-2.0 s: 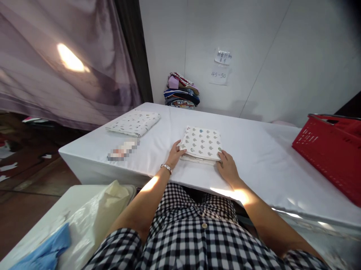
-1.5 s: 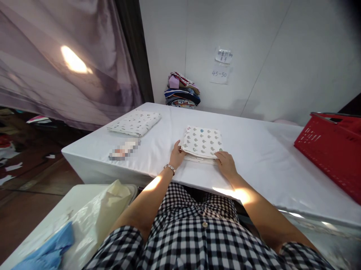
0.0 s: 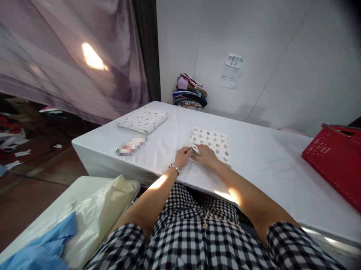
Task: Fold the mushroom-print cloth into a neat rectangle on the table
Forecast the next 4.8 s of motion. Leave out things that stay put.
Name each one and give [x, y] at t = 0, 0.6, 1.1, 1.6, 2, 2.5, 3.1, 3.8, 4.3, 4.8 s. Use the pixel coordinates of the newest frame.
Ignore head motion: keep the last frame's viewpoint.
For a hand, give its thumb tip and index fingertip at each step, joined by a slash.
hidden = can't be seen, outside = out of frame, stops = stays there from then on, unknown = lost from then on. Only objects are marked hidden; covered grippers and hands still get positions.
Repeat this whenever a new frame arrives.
left hand: [191, 150]/[193, 152] [196, 151]/[192, 151] [191, 153]/[190, 156] [190, 154]/[189, 155] [190, 155]/[190, 154] [186, 154]/[187, 152] [188, 148]/[187, 156] [189, 150]/[185, 148] [195, 139]/[193, 142] [195, 139]/[193, 138]
right hand: [194, 154]/[194, 148] [199, 147]/[200, 149] [197, 149]/[197, 150] [194, 152]/[192, 150] [194, 153]/[191, 150] [196, 146]/[193, 150] [188, 154]/[189, 151] [222, 160]/[220, 157] [225, 144]/[230, 137] [231, 146]/[231, 144]

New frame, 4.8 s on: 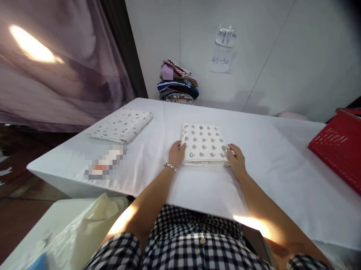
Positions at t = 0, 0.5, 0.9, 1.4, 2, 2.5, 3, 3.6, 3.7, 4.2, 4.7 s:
left hand: [184, 144]/[182, 142] [200, 159]/[202, 156] [197, 156]/[202, 153] [195, 156]/[200, 155] [200, 158]/[199, 159] [199, 157]/[198, 161] [197, 159]/[203, 160] [202, 161]/[203, 159] [202, 161]/[203, 158] [199, 161]/[204, 157] [199, 161]/[202, 160]
right hand: [228, 150]/[227, 145] [217, 160]/[213, 156] [217, 158]/[211, 154] [220, 158]/[214, 156] [220, 159]/[214, 158] [219, 156]/[213, 156] [219, 160]/[212, 159] [220, 161]/[209, 155] [220, 161]/[209, 154] [222, 161]/[212, 154] [215, 163]/[210, 161]

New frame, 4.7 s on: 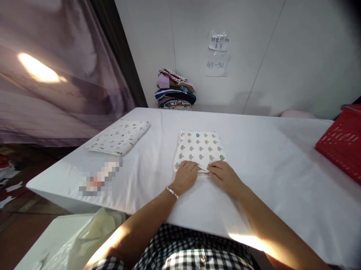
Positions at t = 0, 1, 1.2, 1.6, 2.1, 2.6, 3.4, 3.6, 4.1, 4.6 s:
white mushroom-print cloth: [200, 151] [207, 156] [208, 157] [210, 156] [211, 155] [210, 156] [210, 153] [207, 154] [207, 151] [202, 147]
left hand: [195, 171]/[199, 171] [190, 158]/[189, 157] [190, 151]/[187, 155] [186, 141]/[184, 146] [179, 147]/[179, 146] [178, 144]/[181, 140] [198, 156]/[199, 149] [200, 162]/[202, 155] [189, 168]/[201, 162] [191, 165]/[194, 159]
right hand: [212, 173]/[206, 171] [229, 165]/[221, 162] [235, 165]/[225, 161] [229, 165]/[222, 163] [218, 171]/[211, 173] [218, 172]/[210, 173] [217, 170]/[210, 172] [230, 160]/[225, 157] [232, 157]/[232, 153] [220, 166]/[219, 163]

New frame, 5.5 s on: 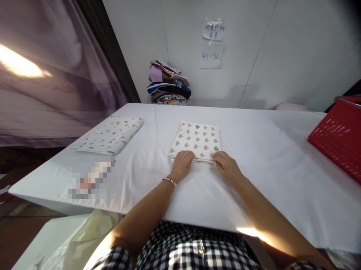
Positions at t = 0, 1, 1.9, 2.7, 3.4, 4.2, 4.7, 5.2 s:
left hand: [191, 158]/[196, 158] [193, 158]/[195, 159] [200, 159]/[202, 160] [202, 161]/[204, 160] [201, 159]/[203, 159] [200, 160]/[202, 159] [193, 158]/[197, 158] [200, 161]/[201, 160]
right hand: [218, 161]/[211, 162] [215, 160]/[210, 160] [214, 161]/[209, 161] [213, 161]/[208, 161] [212, 162]/[207, 160] [212, 160]/[208, 159] [213, 160]/[208, 155] [212, 160]/[209, 155]

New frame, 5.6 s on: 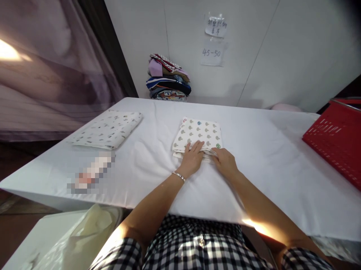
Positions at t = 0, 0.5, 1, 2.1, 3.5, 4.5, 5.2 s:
left hand: [202, 155]/[203, 155] [202, 154]/[203, 156] [202, 154]/[203, 156] [201, 157]/[203, 158] [198, 156]/[202, 156] [194, 155]/[196, 156] [192, 160]/[193, 158]

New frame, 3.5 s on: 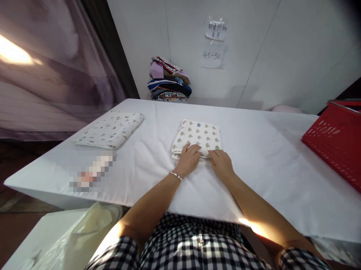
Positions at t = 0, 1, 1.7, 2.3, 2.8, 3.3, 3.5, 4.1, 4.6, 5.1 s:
left hand: [198, 156]/[201, 156] [193, 155]/[195, 156] [191, 160]/[192, 158] [193, 159]/[193, 160] [193, 158]/[193, 158] [187, 161]/[183, 162] [188, 164]/[184, 165] [188, 163]/[186, 160] [181, 160]/[181, 161] [181, 162]/[181, 164]
right hand: [212, 157]/[208, 153] [209, 157]/[204, 151] [209, 157]/[205, 151] [209, 158]/[205, 151] [208, 159]/[203, 152] [208, 160]/[202, 151] [203, 160]/[200, 150] [200, 162]/[199, 161] [200, 163]/[199, 162] [196, 161]/[194, 158]

